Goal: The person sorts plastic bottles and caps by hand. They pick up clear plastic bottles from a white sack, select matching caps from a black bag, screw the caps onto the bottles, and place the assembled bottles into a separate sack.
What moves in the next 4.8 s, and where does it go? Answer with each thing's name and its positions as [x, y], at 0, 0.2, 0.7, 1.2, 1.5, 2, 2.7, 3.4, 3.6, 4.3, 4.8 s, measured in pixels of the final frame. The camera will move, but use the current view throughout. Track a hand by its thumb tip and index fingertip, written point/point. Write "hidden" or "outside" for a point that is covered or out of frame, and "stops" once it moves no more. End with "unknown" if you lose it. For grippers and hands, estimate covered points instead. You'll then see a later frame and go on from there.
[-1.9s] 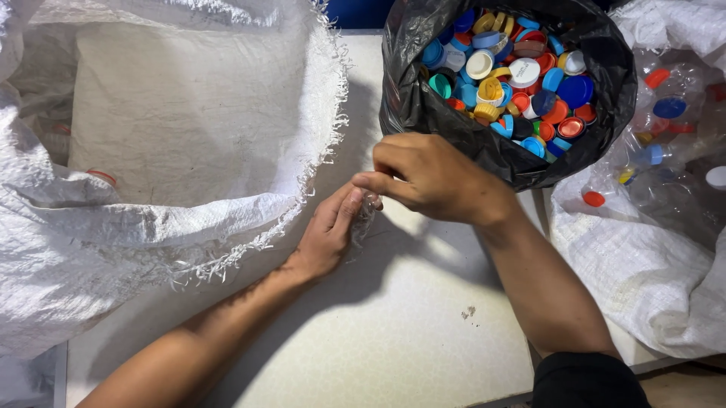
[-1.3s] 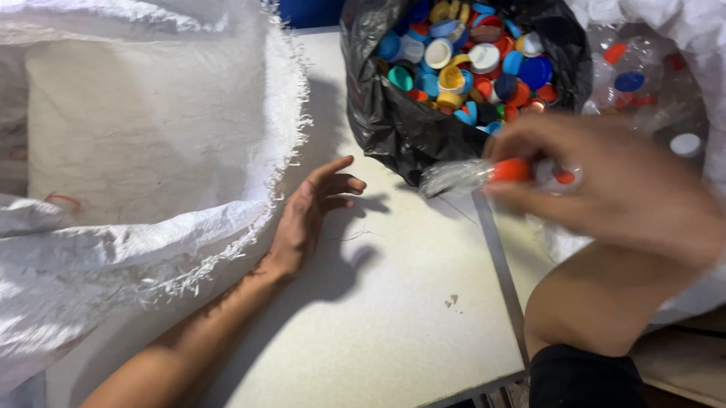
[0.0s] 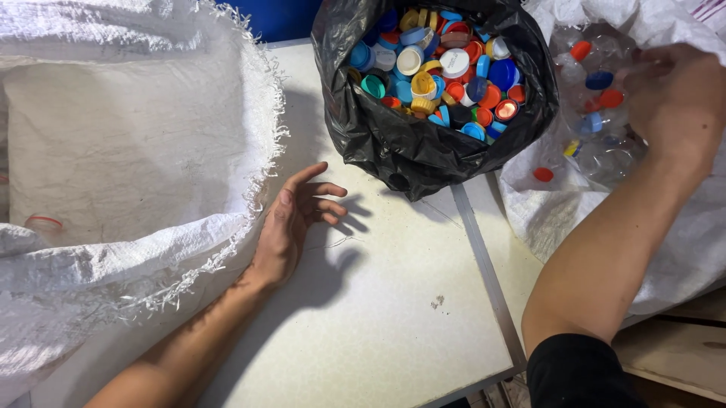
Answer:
right hand: [626, 82]/[642, 60] [604, 45]/[619, 31] [442, 91]/[447, 72] [433, 101]/[432, 81] [448, 90]/[453, 78] [429, 89]/[433, 69] [451, 78]/[455, 53] [430, 101]/[434, 64] [464, 81]/[463, 38] [394, 129]/[382, 90] [453, 69]/[461, 50]

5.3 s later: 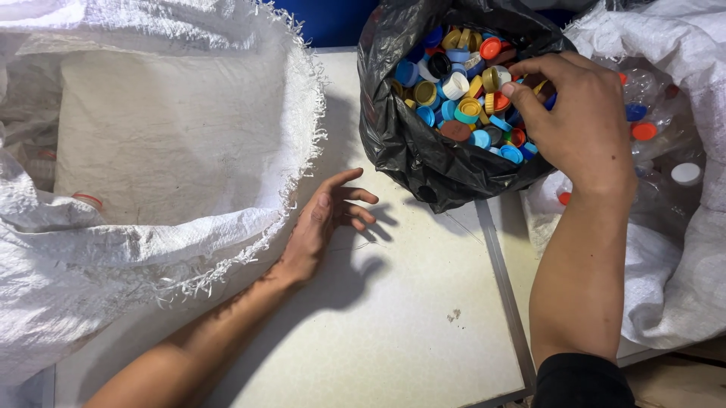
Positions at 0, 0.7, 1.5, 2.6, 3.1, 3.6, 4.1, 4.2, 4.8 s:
large crumpled clear bottle with orange neck ring: hidden hidden hidden [410, 157] [387, 160] stops
orange-red bottle cap: hidden hidden hidden hidden hidden [508, 102] [514, 100] [522, 96] [529, 105]
left hand: [323, 195]/[360, 172] [356, 207]/[367, 194] [371, 234]/[376, 200] [365, 215]/[349, 169] [358, 209]/[335, 166] [355, 208]/[334, 168] [356, 205]/[333, 163] [356, 206]/[335, 165] [359, 207]/[345, 166]
right hand: [509, 88]/[519, 73] [341, 152]/[336, 120] [135, 243]/[130, 205] [499, 133]/[490, 115] [566, 95]/[567, 78] [511, 112]/[522, 91] [515, 107]/[528, 86] [523, 105]/[534, 85] [548, 102]/[555, 78]

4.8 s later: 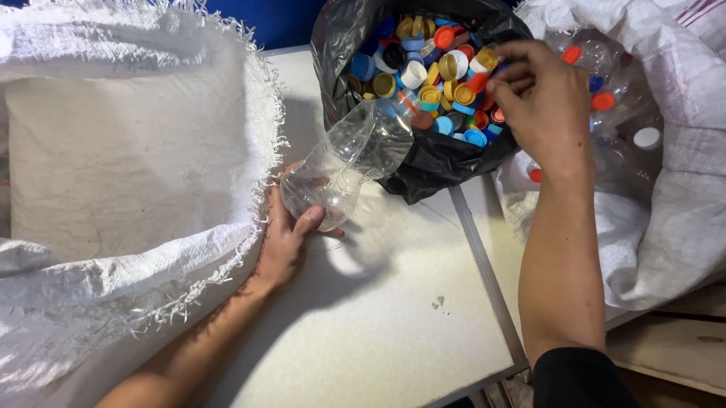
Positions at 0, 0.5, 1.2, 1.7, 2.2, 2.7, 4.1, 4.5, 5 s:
right hand: [495, 78]/[499, 53] [508, 101]/[512, 84] [508, 93]/[511, 86] [480, 48]/[471, 35] [453, 57]/[462, 41] [483, 70]/[485, 57] [498, 81]/[506, 51] [508, 84]/[513, 56] [487, 98]/[488, 74]

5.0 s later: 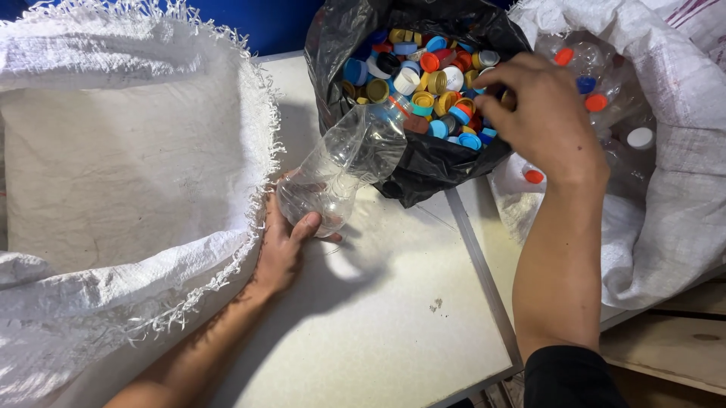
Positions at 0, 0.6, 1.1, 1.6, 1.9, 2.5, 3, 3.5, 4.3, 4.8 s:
orange bottle cap: hidden hidden hidden hidden hidden hidden hidden hidden [448, 87] [420, 113]
left hand: [316, 213]/[299, 175] [315, 212]/[300, 173] [291, 203]/[295, 171] [288, 205]/[294, 171] [288, 203]/[294, 172] [290, 204]/[292, 170] [287, 204]/[289, 170] [285, 204]/[291, 172] [290, 205]/[292, 172] [296, 206]/[303, 176]
right hand: [482, 104]/[483, 79] [491, 83]/[490, 67] [481, 80]/[486, 67] [461, 97]/[463, 79] [464, 79]/[474, 66] [439, 84]/[432, 57] [451, 91]/[453, 56] [431, 136]/[422, 108] [436, 103]/[435, 86] [421, 132]/[411, 99]

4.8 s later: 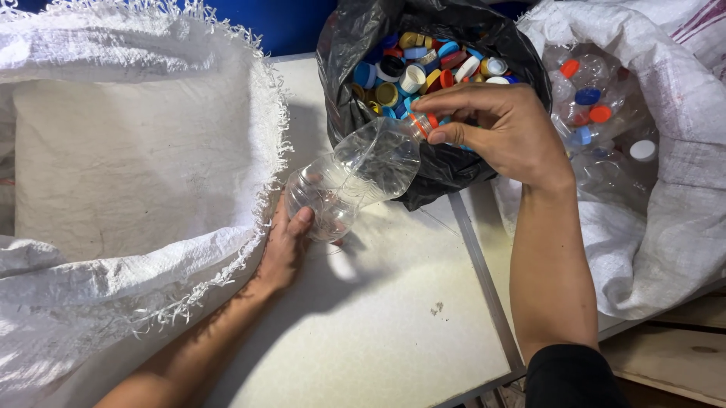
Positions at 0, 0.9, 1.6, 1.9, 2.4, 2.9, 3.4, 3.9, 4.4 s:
large crumpled clear bottle with orange neck ring: [355, 175] [334, 159] [335, 159] [335, 159] [338, 157] [336, 158] [338, 164] [347, 183] [345, 186]
red bottle cap: hidden hidden hidden hidden hidden hidden [435, 83] [427, 142] [416, 142]
left hand: [306, 207]/[313, 178] [277, 202]/[307, 178] [277, 204]/[306, 176] [278, 206]/[305, 176] [278, 203]/[307, 176] [278, 204]/[304, 176] [278, 203]/[305, 176] [294, 212]/[314, 180] [290, 209]/[316, 187]
right hand: [432, 138]/[423, 106] [441, 97]/[435, 78] [434, 109]/[443, 80] [453, 97]/[474, 87] [453, 96]/[455, 74] [443, 60]/[439, 41] [439, 95]/[444, 84] [429, 163]/[426, 125] [409, 156]/[399, 123]

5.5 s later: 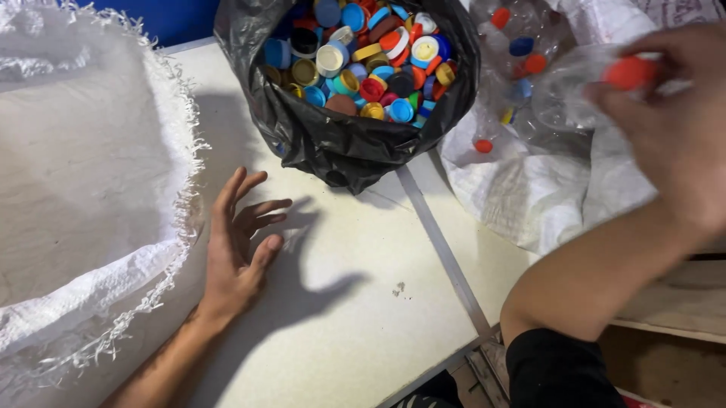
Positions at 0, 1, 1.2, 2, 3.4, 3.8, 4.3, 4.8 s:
slim clear bottle with yellow neck ring: hidden hidden hidden hidden hidden hidden [226, 190] [256, 221]
white woven sack with purple print: [579, 159] [640, 135] [652, 129] [623, 144] hidden [478, 190] stops
left hand: [280, 238]/[239, 169] [482, 169]/[475, 190] [472, 192]/[465, 214] [463, 213]/[443, 231] [251, 216]/[249, 210] [286, 215]/[284, 208] [227, 196]/[262, 194] [238, 206]/[271, 196]
right hand: [595, 94]/[626, 70] [491, 107]/[489, 47] [517, 79]/[515, 31] [527, 82]/[531, 35] outside outside [290, 226]/[259, 202] [334, 121]/[323, 95]

